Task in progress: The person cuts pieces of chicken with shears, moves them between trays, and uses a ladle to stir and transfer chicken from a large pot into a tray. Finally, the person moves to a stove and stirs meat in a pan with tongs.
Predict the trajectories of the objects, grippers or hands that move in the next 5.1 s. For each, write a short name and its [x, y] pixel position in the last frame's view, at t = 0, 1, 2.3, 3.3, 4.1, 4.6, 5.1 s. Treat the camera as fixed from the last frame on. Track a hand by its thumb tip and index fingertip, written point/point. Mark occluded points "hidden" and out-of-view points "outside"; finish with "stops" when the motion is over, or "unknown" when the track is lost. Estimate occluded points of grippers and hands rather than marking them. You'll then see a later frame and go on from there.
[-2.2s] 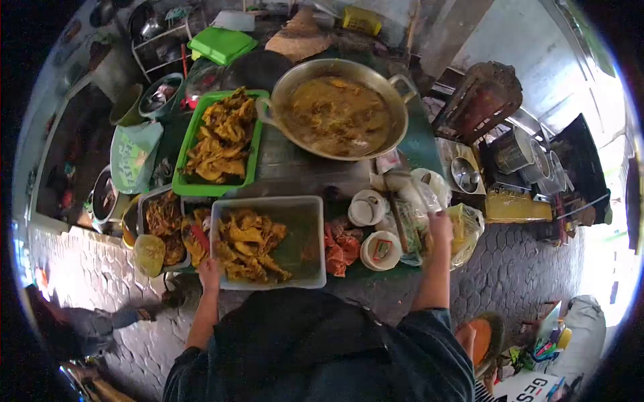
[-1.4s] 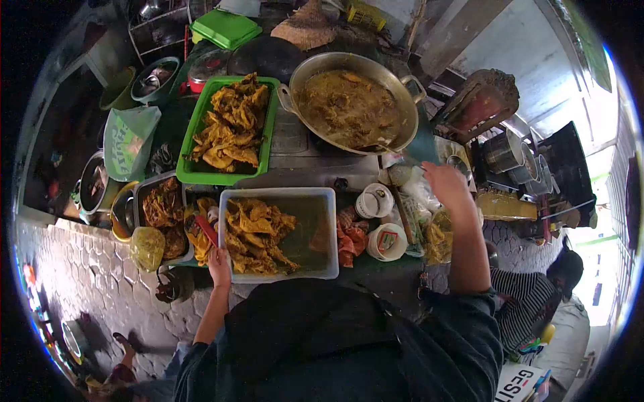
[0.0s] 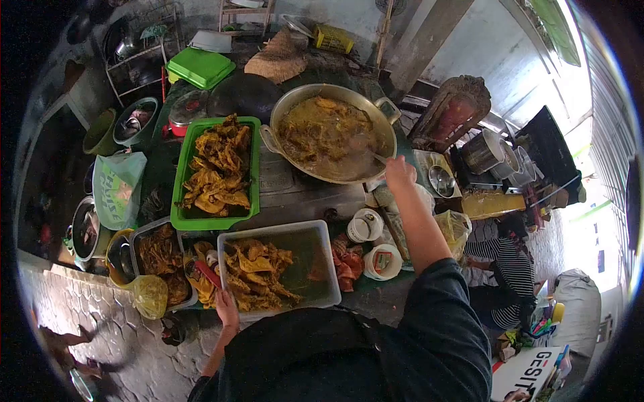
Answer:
long metal ladle: [376, 157] [391, 109] [387, 135] [416, 145] [393, 135] [422, 129] [395, 166]
left hand: [222, 296]/[226, 292] [221, 301]/[218, 301] [236, 317]/[237, 318] [234, 314]/[236, 319] [234, 316]/[236, 318] [238, 282]/[237, 288] [235, 289]/[233, 293]
right hand: [393, 175]/[394, 168] [403, 108]/[404, 107] [412, 151]/[411, 146] [448, 140]/[446, 135] [407, 141]/[407, 138] [416, 156]/[416, 146] [414, 177]/[411, 170]

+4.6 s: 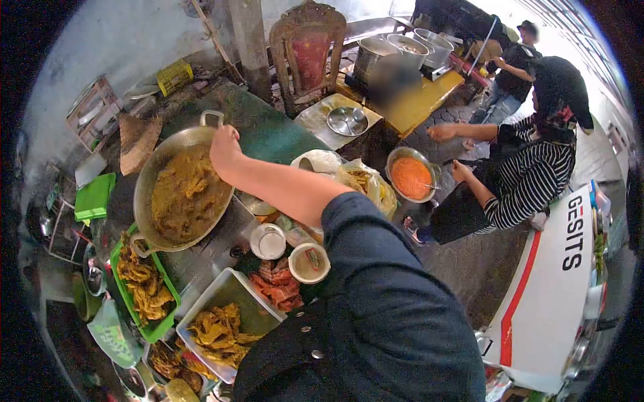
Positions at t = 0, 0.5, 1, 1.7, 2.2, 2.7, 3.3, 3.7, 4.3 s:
long metal ladle: [218, 131] [188, 215] [184, 205] [183, 136] [185, 139] [165, 161] [154, 175] [151, 145] [135, 201]
left hand: [215, 352]/[220, 355] [218, 358]/[222, 360] [226, 366]/[230, 368] [234, 378]/[239, 377] stops
right hand: [234, 162]/[229, 151] [216, 206]/[212, 198] [202, 233]/[194, 222] [206, 132]/[208, 132] [196, 124]/[200, 126] [173, 143]/[173, 142] [167, 136]/[160, 143] [156, 122]/[161, 122] [129, 185]/[129, 191]

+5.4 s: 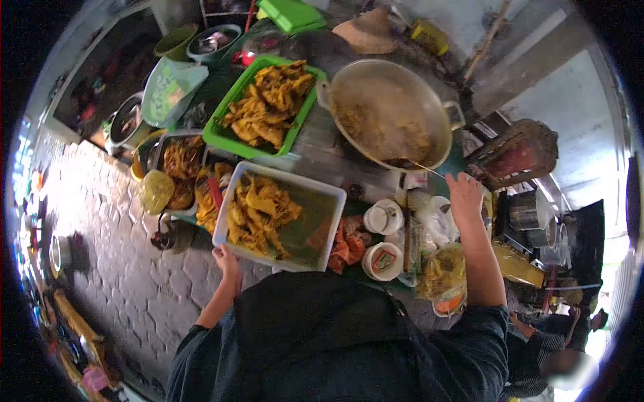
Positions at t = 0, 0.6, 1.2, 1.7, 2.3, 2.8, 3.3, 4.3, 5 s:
long metal ladle: [427, 170] [401, 163] [423, 165] [421, 166] [457, 136] [435, 116] [439, 111] [432, 155] [419, 143]
left hand: [222, 243]/[223, 246] [222, 244]/[223, 246] [242, 224]/[240, 212] [254, 212]/[258, 207] [258, 209]/[259, 205] [254, 232]/[253, 216] [258, 244]/[254, 229] [229, 239]/[218, 225] [229, 239]/[219, 226]
right hand: [457, 191]/[452, 177] [414, 187]/[416, 177] [439, 204]/[439, 189] [433, 212]/[435, 197] [462, 174]/[464, 162] [440, 133]/[437, 124] [444, 133]/[444, 122] [438, 168]/[437, 163] [444, 179]/[440, 165]

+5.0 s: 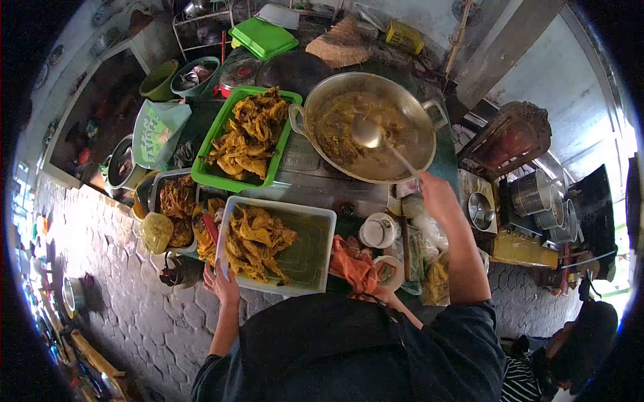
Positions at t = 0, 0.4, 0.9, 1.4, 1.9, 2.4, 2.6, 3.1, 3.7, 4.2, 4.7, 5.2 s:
long metal ladle: [396, 154] [362, 159] [373, 162] [349, 131] [413, 170] [407, 168] [411, 166] [416, 167] [418, 170] [428, 174] [434, 128] [402, 113]
left hand: [229, 272]/[218, 261] [227, 274]/[216, 262] [226, 273]/[215, 261] [226, 269]/[212, 257] [222, 256]/[209, 246] [243, 145]/[237, 140] [260, 130]/[253, 127] [263, 128]/[254, 126] [270, 122]/[261, 118] [273, 109]/[273, 104] [271, 115]/[269, 107] [208, 225]/[200, 215]
right hand: [427, 186]/[421, 173] [386, 185]/[385, 173] [407, 184]/[402, 176] [372, 151]/[373, 145] [452, 190]/[442, 176] [440, 203]/[436, 188] [442, 211]/[439, 194] [444, 215]/[442, 198] [446, 214]/[443, 198] [449, 218]/[448, 199] [452, 161]/[450, 148] [416, 128]/[411, 120]

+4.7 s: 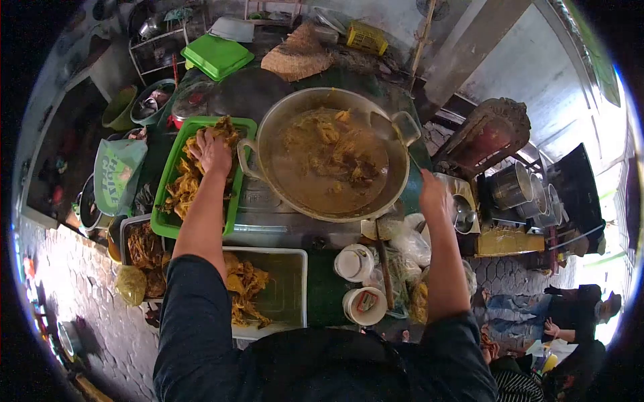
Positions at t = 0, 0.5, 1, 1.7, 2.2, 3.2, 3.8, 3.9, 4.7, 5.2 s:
long metal ladle: [406, 150] [369, 131] [360, 143] [362, 203] [342, 200] [387, 186] [405, 161] [401, 147] [353, 118] [329, 159]
left hand: [221, 153]/[218, 143] [174, 290]/[163, 281] [192, 321]/[182, 316] [188, 309]/[179, 304] [192, 307]/[184, 303] [195, 310]/[189, 308] stops
right hand: [430, 187]/[427, 171] [386, 147]/[379, 138] [392, 165]/[378, 145] [399, 236]/[392, 218] [363, 224]/[357, 210] [403, 203]/[402, 193] [422, 186]/[414, 168] [413, 174]/[410, 162] [376, 144]/[372, 130] [353, 171]/[340, 157]

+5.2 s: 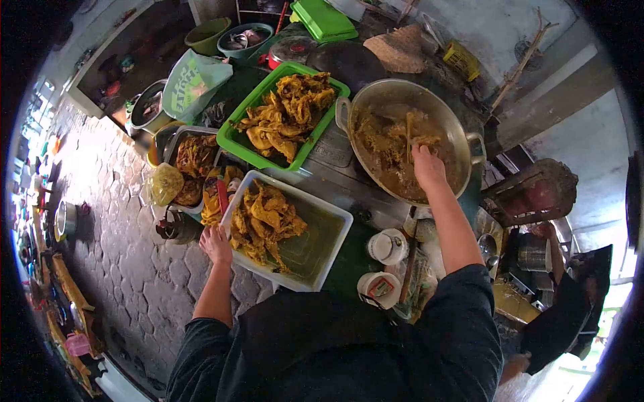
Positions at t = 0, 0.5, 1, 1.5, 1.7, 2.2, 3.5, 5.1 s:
long metal ladle: [411, 144] [415, 175] [396, 163] [430, 200] [416, 190] [430, 172] [459, 178] [455, 191]
right hand: [427, 161]/[420, 146] [439, 206]/[435, 193] [422, 193]/[420, 177] [466, 229]/[458, 213] [449, 223]/[442, 205] [460, 209]/[455, 188] [474, 219]/[476, 201] [457, 234]/[463, 217]

